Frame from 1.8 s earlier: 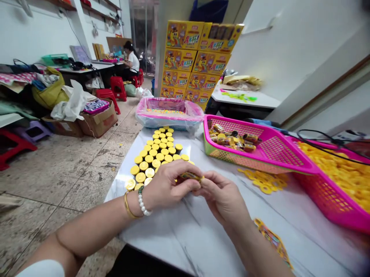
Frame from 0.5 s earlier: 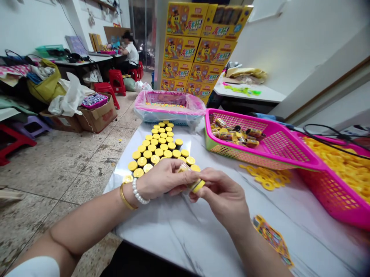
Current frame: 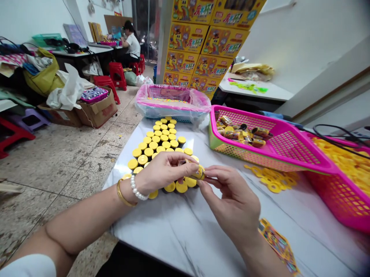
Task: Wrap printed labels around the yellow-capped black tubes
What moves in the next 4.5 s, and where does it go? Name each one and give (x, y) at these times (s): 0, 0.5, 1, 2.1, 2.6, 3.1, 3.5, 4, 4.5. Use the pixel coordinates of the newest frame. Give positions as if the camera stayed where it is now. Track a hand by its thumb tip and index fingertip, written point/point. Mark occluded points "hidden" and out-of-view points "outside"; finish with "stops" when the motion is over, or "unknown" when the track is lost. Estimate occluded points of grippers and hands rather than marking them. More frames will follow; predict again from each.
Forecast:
yellow-capped tube with printed label: (195, 171) (196, 172) (203, 180) (204, 188) (224, 160) hidden hidden hidden hidden
stack of printed labels: (279, 244) (279, 244) (279, 244) (279, 244) (279, 244) (279, 244) (271, 240) (271, 241) (249, 219)
left hand: (210, 168)/(201, 170) (207, 179)/(198, 167) (205, 187)/(214, 174) (211, 170)/(197, 182) (212, 174)/(202, 177) (214, 266)/(212, 244) (208, 245)/(207, 230) (210, 246)/(208, 231) (211, 243)/(211, 231)
right hand: (200, 181)/(204, 173) (202, 182)/(206, 169) (208, 182)/(209, 178) (216, 188)/(216, 184) (226, 163)/(231, 154) (271, 224)/(270, 217) (264, 238)/(274, 234) (265, 237)/(284, 248) (241, 225)/(250, 225)

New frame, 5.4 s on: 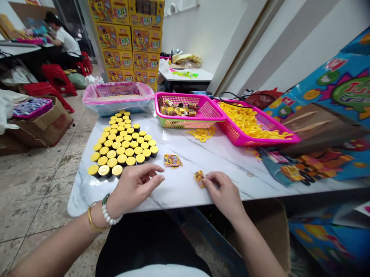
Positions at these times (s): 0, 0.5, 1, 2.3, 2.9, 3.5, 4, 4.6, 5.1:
printed label sleeve: (199, 178) (157, 197) (151, 191) (145, 195) (119, 205) (115, 196) (120, 193) (124, 194) (118, 195)
yellow-capped black tube: (140, 160) (140, 160) (140, 160) (140, 160) (140, 160) (145, 176) (142, 185) (144, 187) (135, 190)
left hand: (165, 174)/(164, 171) (160, 185)/(156, 190) (138, 196)/(145, 199) (147, 197)/(149, 197) (126, 196)/(129, 200) (121, 189)/(123, 193) (126, 186)/(128, 189) (128, 194)/(130, 184) (137, 193)/(140, 183)
right hand: (206, 176)/(207, 180) (156, 190)/(161, 188) (158, 181)/(163, 189) (155, 191)/(159, 194) (143, 164)/(142, 157) (142, 177)/(143, 166) (141, 183)/(145, 178) (142, 192)/(148, 181) (143, 193)/(141, 180)

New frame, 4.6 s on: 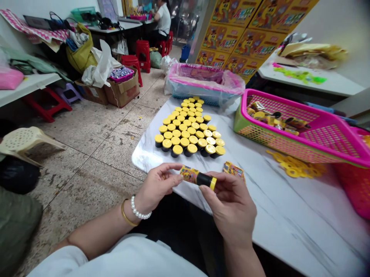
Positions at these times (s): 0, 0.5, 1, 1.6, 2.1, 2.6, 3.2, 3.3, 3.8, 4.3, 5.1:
printed label sleeve: (190, 175) (188, 173) (221, 153) (212, 148) (219, 151) (238, 153) (287, 100) hidden hidden hidden hidden
yellow-capped black tube: (203, 179) (196, 177) (225, 155) (215, 149) (222, 152) (239, 154) (287, 100) hidden hidden hidden hidden
printed label sleeve: hidden hidden hidden hidden hidden hidden hidden hidden hidden (243, 166) (204, 179)
left hand: (187, 176)/(184, 167) (203, 182)/(201, 173) (239, 152)/(236, 147) (224, 147)/(219, 144) (229, 154)/(220, 147) (254, 134)/(230, 155) (248, 189)/(238, 176) (239, 200)/(228, 193) (236, 196)/(228, 191) (210, 200)/(205, 200) (172, 188)/(168, 196)
right hand: (200, 183)/(210, 177) (200, 184)/(208, 173) (231, 161)/(236, 148) (220, 156)/(226, 147) (233, 150)/(223, 153) (243, 156)/(241, 150) (288, 118)/(297, 107) (261, 139)/(262, 134) (235, 166)/(243, 170) (250, 166)/(249, 168) (205, 174)/(209, 168)

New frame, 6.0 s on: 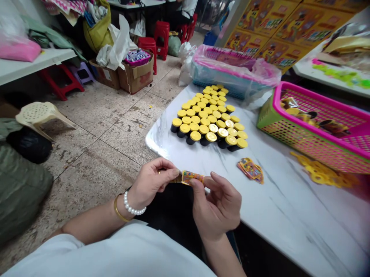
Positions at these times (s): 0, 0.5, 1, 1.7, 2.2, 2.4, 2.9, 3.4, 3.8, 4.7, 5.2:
printed label sleeve: (186, 178) (167, 179) (160, 183) (178, 178) (178, 166) (175, 164) (182, 163) (187, 166) (189, 169) (189, 184) (198, 176)
printed label sleeve: hidden (178, 177) (169, 186) (231, 177) stops
yellow-capped black tube: (194, 138) (194, 138) (194, 138) (194, 138) (194, 138) (194, 138) (201, 165) (203, 168) (204, 174) (192, 185) (202, 179)
left hand: (183, 170)/(176, 173) (165, 176)/(162, 179) (160, 177)/(158, 181) (179, 178)/(173, 179) (180, 165)/(178, 172) (175, 160)/(170, 167) (180, 161)/(180, 161) (185, 163)/(184, 166) (182, 163)/(180, 158) (204, 202)/(203, 186) (213, 187)/(207, 179)
right hand: (192, 181)/(211, 175) (174, 201)/(174, 193) (172, 181)/(172, 186) (235, 203)/(235, 189) (196, 143)/(204, 136) (190, 137)/(197, 135) (205, 167)/(209, 158) (203, 169)/(211, 164) (201, 175)/(213, 169) (201, 200)/(200, 190) (205, 191)/(215, 180)

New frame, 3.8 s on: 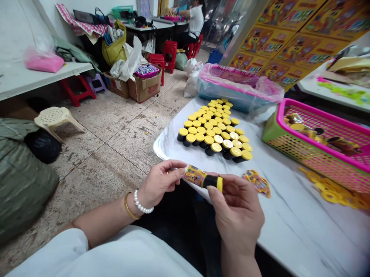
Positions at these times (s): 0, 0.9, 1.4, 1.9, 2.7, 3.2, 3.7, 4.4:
printed label sleeve: (195, 176) (194, 191) (204, 184) (216, 193) (213, 196) (215, 195) hidden hidden
yellow-capped black tube: (209, 182) (198, 192) (207, 187) (218, 195) (214, 197) (215, 197) hidden hidden
left hand: (189, 169)/(186, 166) (209, 209)/(208, 194) (218, 195)/(212, 187) (225, 187)/(211, 195) (221, 179)/(211, 198) (221, 178)/(213, 199) (213, 195)/(207, 203) (215, 189)/(205, 192)
right hand: (207, 183)/(218, 178) (206, 207)/(206, 196) (211, 199)/(220, 188) (226, 197)/(227, 193) (220, 200)/(223, 196) (213, 205)/(211, 200) unknown

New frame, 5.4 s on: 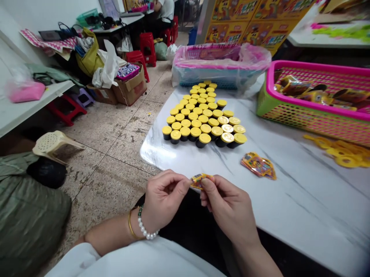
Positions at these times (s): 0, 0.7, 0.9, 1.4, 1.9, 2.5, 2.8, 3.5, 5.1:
printed label sleeve: (199, 182) (188, 181) (187, 179) (178, 178) (189, 176) (188, 179) (190, 182) (200, 181) hidden
yellow-capped black tube: (203, 141) (203, 141) (203, 141) (204, 151) (206, 177) (197, 181) (194, 184) (202, 185) hidden
left hand: (190, 180)/(191, 185) (185, 183)/(185, 181) (182, 179)/(180, 182) (176, 175)/(173, 177) (185, 173)/(181, 176) (193, 185)/(189, 177) (208, 196)/(201, 185) (212, 184)/(204, 181) (219, 171)/(210, 170)
right hand: (201, 176)/(197, 190) (187, 182)/(192, 200) (190, 173)/(194, 183) (200, 152)/(208, 140) (204, 178)/(209, 168) (199, 190)/(208, 177) (201, 196)/(203, 185) (205, 194)/(210, 183) unknown

